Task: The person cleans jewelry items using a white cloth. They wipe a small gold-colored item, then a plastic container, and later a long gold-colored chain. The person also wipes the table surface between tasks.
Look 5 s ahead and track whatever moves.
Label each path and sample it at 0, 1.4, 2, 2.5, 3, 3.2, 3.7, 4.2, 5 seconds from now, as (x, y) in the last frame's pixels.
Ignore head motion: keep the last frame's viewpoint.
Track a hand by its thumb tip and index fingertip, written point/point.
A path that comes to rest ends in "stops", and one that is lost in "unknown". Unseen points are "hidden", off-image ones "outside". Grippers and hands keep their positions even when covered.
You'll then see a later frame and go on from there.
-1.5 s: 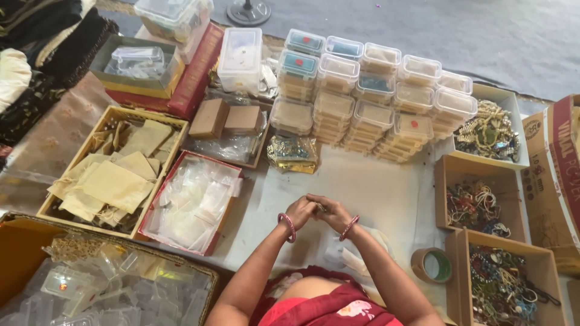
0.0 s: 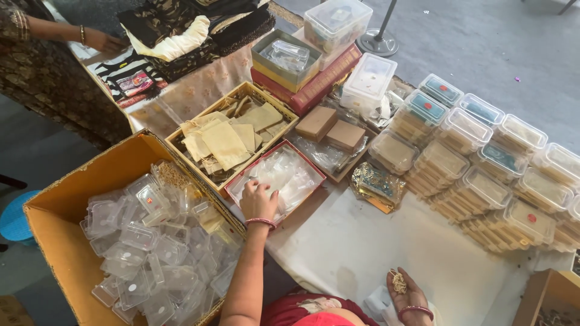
small gold-colored jewelry piece: (399, 283) (381, 271) (382, 260) (382, 260) (385, 264) (385, 265) (399, 252) (395, 249) (389, 246)
small clear plastic pouch: hidden (375, 254) (388, 244) (389, 244) (393, 252) (386, 255) (385, 250) (389, 255) (384, 254)
left hand: (276, 192)/(268, 188) (375, 253)/(379, 247) (384, 243)/(390, 241) (385, 244)/(388, 239) (391, 284)/(411, 238) (385, 287)/(406, 232) (384, 262)/(388, 244) (397, 275)/(400, 235) (392, 265)/(392, 239)
right hand: (406, 274)/(398, 269) (384, 257)/(379, 253) (390, 246)/(385, 246) (389, 242)/(385, 244) (389, 248)/(387, 248) (388, 250)/(387, 251) (389, 251)/(392, 251) (388, 251)/(396, 249) (389, 250)/(393, 239)

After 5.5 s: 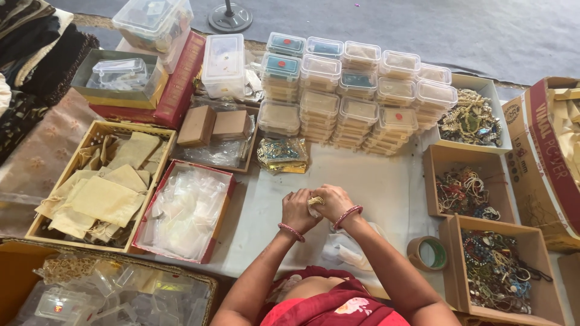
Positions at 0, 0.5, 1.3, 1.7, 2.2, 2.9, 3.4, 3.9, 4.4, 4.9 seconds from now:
small clear plastic pouch: (314, 208) (311, 208) (312, 210) (308, 201) (309, 202) (317, 199) (316, 197) (305, 200) (306, 198) (308, 203)
white cloth: (349, 250) (349, 250) (349, 250) (349, 250) (349, 250) (349, 250) (363, 219) (338, 195) stops
left hand: (323, 211)/(315, 195) (322, 209)/(314, 195) (323, 213)/(318, 195) (327, 206)/(305, 173) (324, 207)/(309, 174) (303, 195)/(294, 192) (307, 202)/(301, 198) (302, 202)/(298, 199) (305, 200)/(298, 197) (311, 204)/(305, 201)
right hand: (315, 206)/(313, 198) (313, 206)/(310, 201) (313, 205)/(314, 197) (318, 198)/(317, 195) (311, 205)/(314, 200) (326, 212)/(328, 193) (355, 222)/(350, 212) (315, 213)/(316, 189) (322, 210)/(323, 188) (322, 211)/(323, 189)

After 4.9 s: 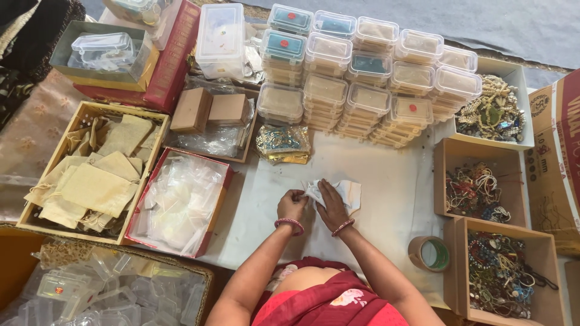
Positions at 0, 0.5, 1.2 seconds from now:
right hand: (318, 204)/(320, 182) (316, 213)/(311, 191) (321, 200)/(308, 186)

